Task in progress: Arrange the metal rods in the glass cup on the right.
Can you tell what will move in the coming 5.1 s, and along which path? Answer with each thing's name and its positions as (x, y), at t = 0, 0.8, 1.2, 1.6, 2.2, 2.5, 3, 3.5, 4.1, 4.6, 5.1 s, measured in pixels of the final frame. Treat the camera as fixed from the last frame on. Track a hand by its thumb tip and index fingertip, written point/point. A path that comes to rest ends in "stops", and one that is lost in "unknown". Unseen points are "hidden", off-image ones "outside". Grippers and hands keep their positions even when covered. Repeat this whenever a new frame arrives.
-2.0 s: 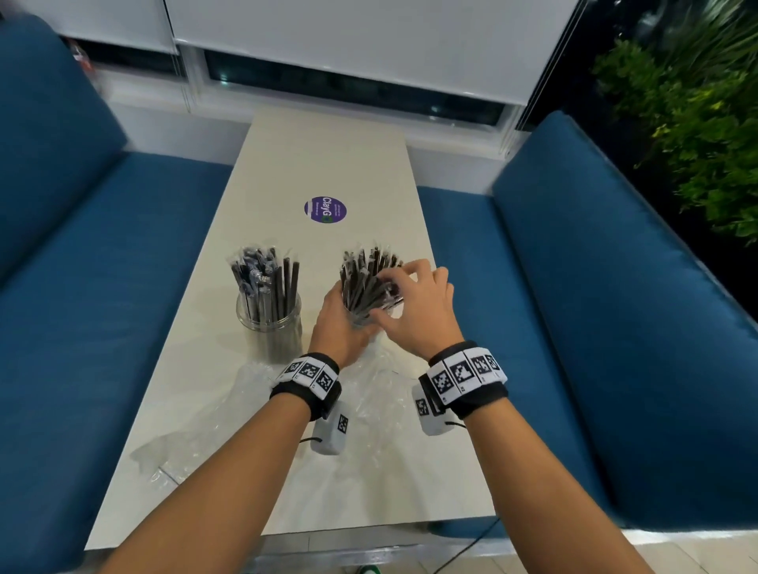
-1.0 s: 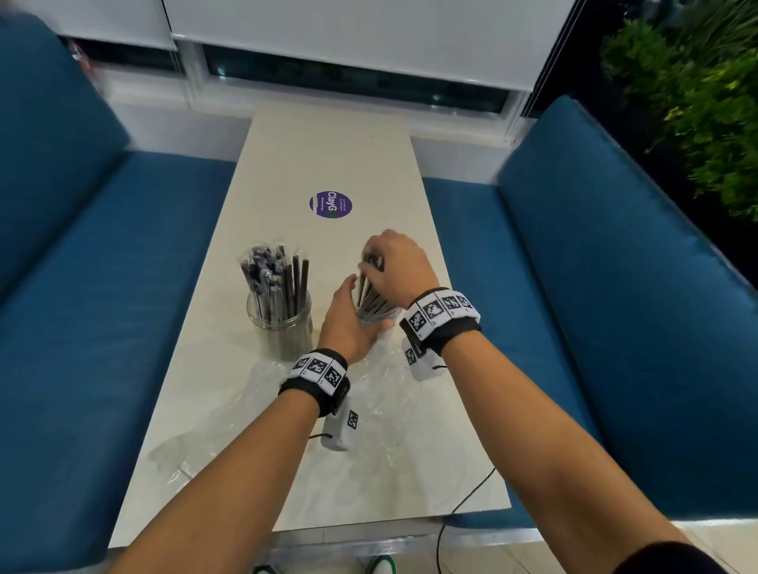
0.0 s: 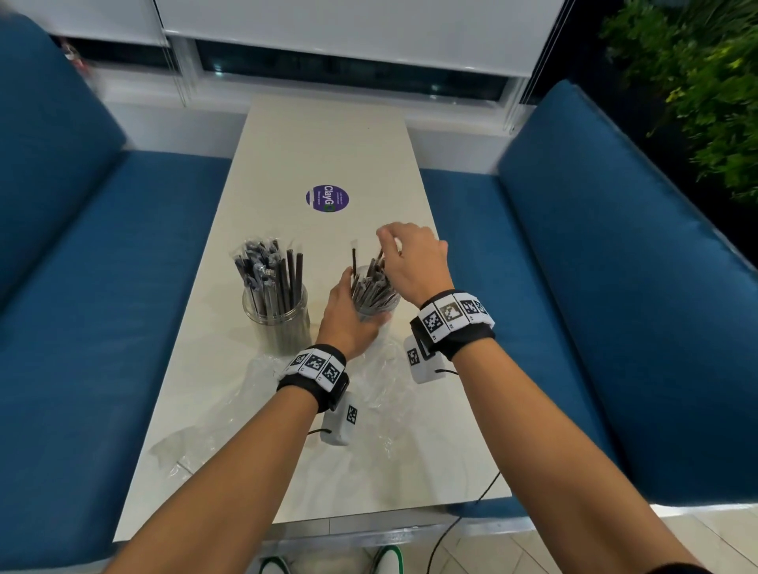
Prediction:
left hand: (391, 314)/(353, 272) (385, 315)/(351, 269) (379, 320)/(346, 269) (375, 320)/(348, 271) (385, 313)/(342, 266) (386, 312)/(334, 275) (383, 311)/(349, 279) (386, 314)/(337, 278) unknown
right hand: (384, 231)/(382, 236) (366, 267)/(375, 233) (355, 285)/(354, 249) (353, 275)/(361, 238) (382, 257)/(373, 259) (375, 240)/(368, 218) (384, 230)/(376, 222) (385, 245)/(375, 245) unknown

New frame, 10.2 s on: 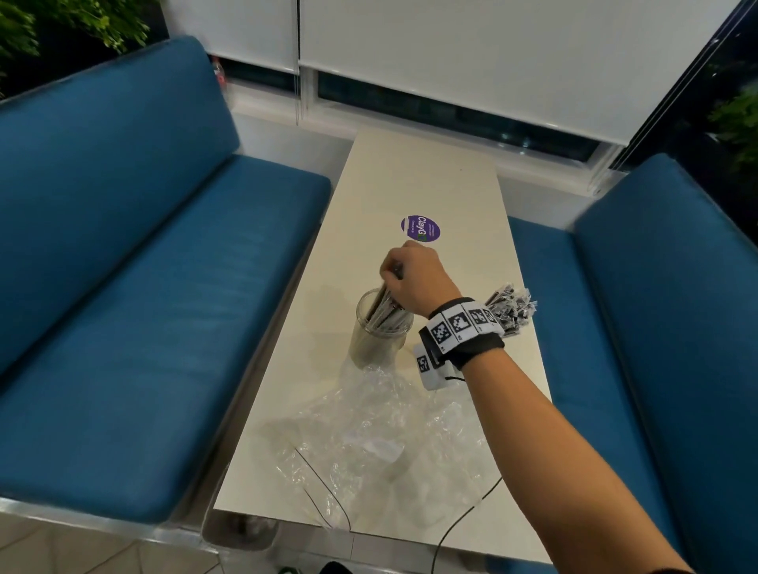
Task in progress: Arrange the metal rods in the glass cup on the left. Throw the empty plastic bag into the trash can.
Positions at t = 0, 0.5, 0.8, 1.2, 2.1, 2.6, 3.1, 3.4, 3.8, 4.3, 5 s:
clear empty plastic bag: (379, 444) (379, 444) (379, 444) (379, 444) (379, 444) (379, 444) (379, 444) (379, 444) (379, 444) (388, 441) (399, 438)

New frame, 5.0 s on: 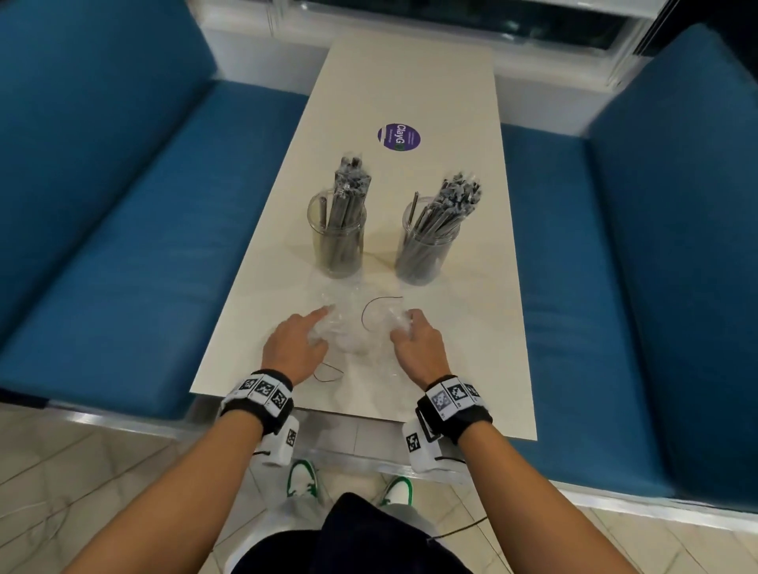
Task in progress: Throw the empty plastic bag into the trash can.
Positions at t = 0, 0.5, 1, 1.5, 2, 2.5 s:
clear empty plastic bag: (354, 331) (332, 313) (307, 333) (318, 316) (256, 339) (129, 409)
left hand: (323, 339)/(329, 304) (341, 329)/(340, 302) (307, 335)/(321, 322) (310, 294)/(321, 306) (281, 331)/(266, 317) (150, 409)/(131, 393)
right hand: (395, 330)/(397, 322) (351, 321)/(336, 317) (319, 314)/(344, 258) (340, 311)/(339, 299) (305, 353)/(275, 332) (319, 501)/(310, 509)

